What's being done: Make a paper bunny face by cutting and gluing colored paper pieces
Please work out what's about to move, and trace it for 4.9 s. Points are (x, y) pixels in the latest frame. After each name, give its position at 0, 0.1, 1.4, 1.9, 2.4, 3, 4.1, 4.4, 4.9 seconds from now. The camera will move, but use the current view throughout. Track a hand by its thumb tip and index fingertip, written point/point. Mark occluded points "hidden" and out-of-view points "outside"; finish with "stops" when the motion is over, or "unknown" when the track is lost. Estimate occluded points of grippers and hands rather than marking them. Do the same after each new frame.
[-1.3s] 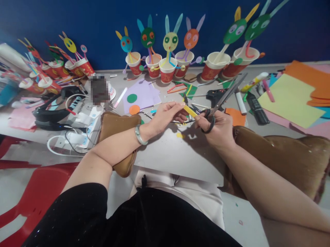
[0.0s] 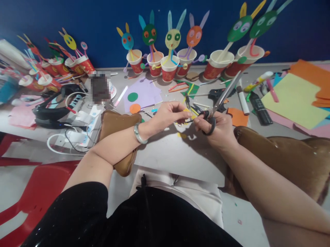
black-handled scissors: (217, 108) (217, 108) (213, 110) (221, 106) (219, 105) (210, 110) (192, 115) stops
small yellow paper piece: (190, 114) (191, 115) (192, 117) (189, 106) (191, 114) (185, 117) (184, 100) (184, 103) (184, 105)
left hand: (202, 114)/(186, 115) (200, 109)/(184, 114) (205, 114)/(188, 120) (184, 100)/(176, 105) (194, 109)/(183, 115) (204, 117)/(189, 120) (189, 99)/(179, 105) (187, 103)/(181, 106) (190, 103)/(180, 108)
right hand: (187, 119)/(197, 124) (188, 117)/(197, 123) (186, 119)/(193, 127) (194, 114)/(198, 122) (191, 116)/(196, 122) (186, 121)/(194, 125) (177, 127)/(191, 132) (176, 130)/(192, 134) (176, 128)/(194, 135)

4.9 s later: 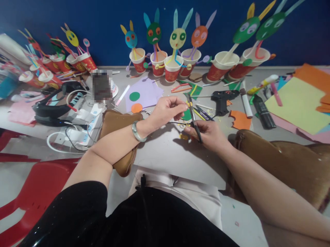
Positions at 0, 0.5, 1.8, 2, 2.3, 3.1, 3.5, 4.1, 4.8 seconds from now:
black-handled scissors: (193, 117) (193, 116) (218, 107) (218, 107) (220, 107) (218, 111) (219, 111) (217, 112) (215, 112)
small yellow paper piece: (187, 106) (187, 106) (193, 117) (194, 118) (196, 116) (200, 111) (201, 110) (199, 110) (199, 113)
left hand: (194, 105)/(184, 109) (192, 105)/(182, 110) (195, 120)/(196, 115) (196, 118)/(193, 112) (199, 111)/(192, 106) (203, 103)/(197, 108) (203, 106)/(199, 105) (201, 109)/(198, 106) (202, 107)/(197, 108)
right hand: (179, 130)/(196, 137) (179, 129)/(195, 137) (191, 118)/(199, 124) (191, 120)/(199, 125) (197, 120)/(201, 123) (202, 116)/(209, 124) (200, 113)/(209, 123) (198, 114)/(206, 122) (196, 116)/(207, 126)

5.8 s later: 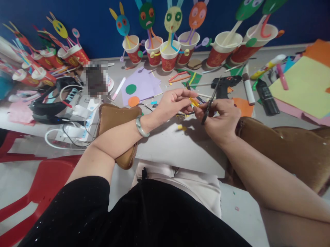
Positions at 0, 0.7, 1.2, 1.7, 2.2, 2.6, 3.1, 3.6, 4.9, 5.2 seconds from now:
black-handled scissors: (211, 100) (211, 97) (215, 94) (219, 95) (215, 97) (218, 96) (235, 87) (231, 90) (224, 93) (222, 93)
small yellow paper piece: (194, 102) (193, 104) (194, 105) (197, 101) (194, 103) (195, 100) (208, 92) (206, 94) (201, 97) (201, 94)
left hand: (197, 99)/(196, 96) (194, 99)/(194, 97) (200, 100)/(196, 98) (208, 102)/(196, 104) (207, 97)/(193, 107) (209, 99)/(191, 107) (219, 92)/(201, 98) (218, 92)/(197, 100) (214, 92)/(196, 101) (216, 88)/(195, 99)
right hand: (194, 106)/(206, 116) (188, 107)/(197, 111) (187, 107)/(198, 114) (191, 104)/(201, 111) (186, 110)/(197, 115) (189, 107)/(199, 114) (201, 98)/(207, 106) (199, 100)/(205, 108) (193, 104)/(202, 110) (195, 104)/(203, 110)

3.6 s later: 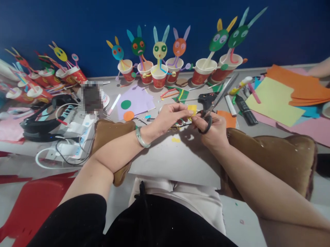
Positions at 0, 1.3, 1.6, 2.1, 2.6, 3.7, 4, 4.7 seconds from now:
black-handled scissors: (212, 107) (207, 110) (205, 110) (195, 117) (192, 118) stops
small yellow paper piece: (192, 110) (189, 113) (188, 111) (186, 109) stops
left hand: (202, 109)/(186, 115) (199, 109)/(184, 116) (199, 106)/(183, 115) (197, 106)/(180, 113) (197, 104)/(180, 113) (196, 102)/(179, 112) stops
right hand: (187, 115)/(194, 122) (183, 119)/(191, 124) (184, 119)/(192, 124) (182, 131)/(188, 129) (181, 132)/(189, 132) (179, 128)/(188, 133) stops

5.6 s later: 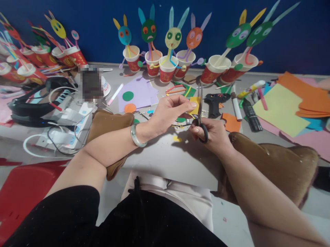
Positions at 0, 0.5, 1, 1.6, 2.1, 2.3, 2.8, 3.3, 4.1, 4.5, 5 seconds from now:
black-handled scissors: (200, 115) (201, 116) (203, 116) (207, 118) (217, 113) (230, 106) (236, 108) (225, 108) (229, 106) (232, 106) (227, 105)
small yellow paper piece: (195, 105) (194, 105) (195, 107) (194, 109) (195, 109) (196, 113) (201, 128) (199, 125) (202, 115) (205, 115) (203, 112)
left hand: (209, 98)/(185, 108) (208, 100)/(185, 109) (211, 101)/(185, 109) (209, 105)/(186, 110) (208, 106)/(187, 111) (208, 111)/(189, 115) (218, 129)/(197, 130) (218, 129)/(194, 127) (199, 123)/(201, 123) (204, 124)/(197, 129) (215, 105)/(194, 112)
right hand: (185, 126)/(195, 133) (187, 127)/(199, 134) (192, 130)/(207, 134) (196, 133)/(215, 135) (200, 124)/(214, 131) (204, 116)/(210, 124) (201, 124)/(205, 121) (198, 121)/(203, 123) (201, 112)/(212, 125) (200, 113)/(214, 127) (200, 114)/(206, 121)

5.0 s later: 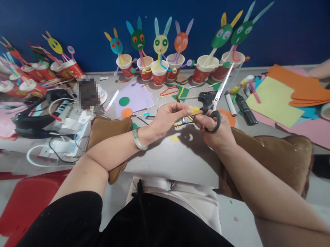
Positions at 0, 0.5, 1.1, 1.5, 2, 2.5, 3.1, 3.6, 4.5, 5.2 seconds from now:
black-handled scissors: (216, 103) (220, 104) (214, 108) (205, 111) (194, 114) (194, 114) (193, 114) (194, 114) (195, 114) (197, 115)
small yellow paper piece: (194, 110) (196, 114) (193, 117) (191, 107) (188, 104) stops
left hand: (204, 104)/(186, 112) (205, 112)/(188, 116) (207, 119)/(189, 121) (204, 101)/(186, 112) (203, 97)/(183, 109) (201, 96)/(184, 110) (203, 99)/(183, 110) (204, 98)/(182, 110) (201, 99)/(183, 110) (197, 102)/(183, 109)
right hand: (192, 113)/(199, 119) (193, 112)/(204, 120) (188, 116)/(198, 118) (186, 121)/(192, 120) (183, 127)/(186, 127) (181, 127)/(187, 129) (180, 127)/(188, 130) (181, 126)/(189, 131) (181, 127)/(192, 130) (184, 129)/(193, 130)

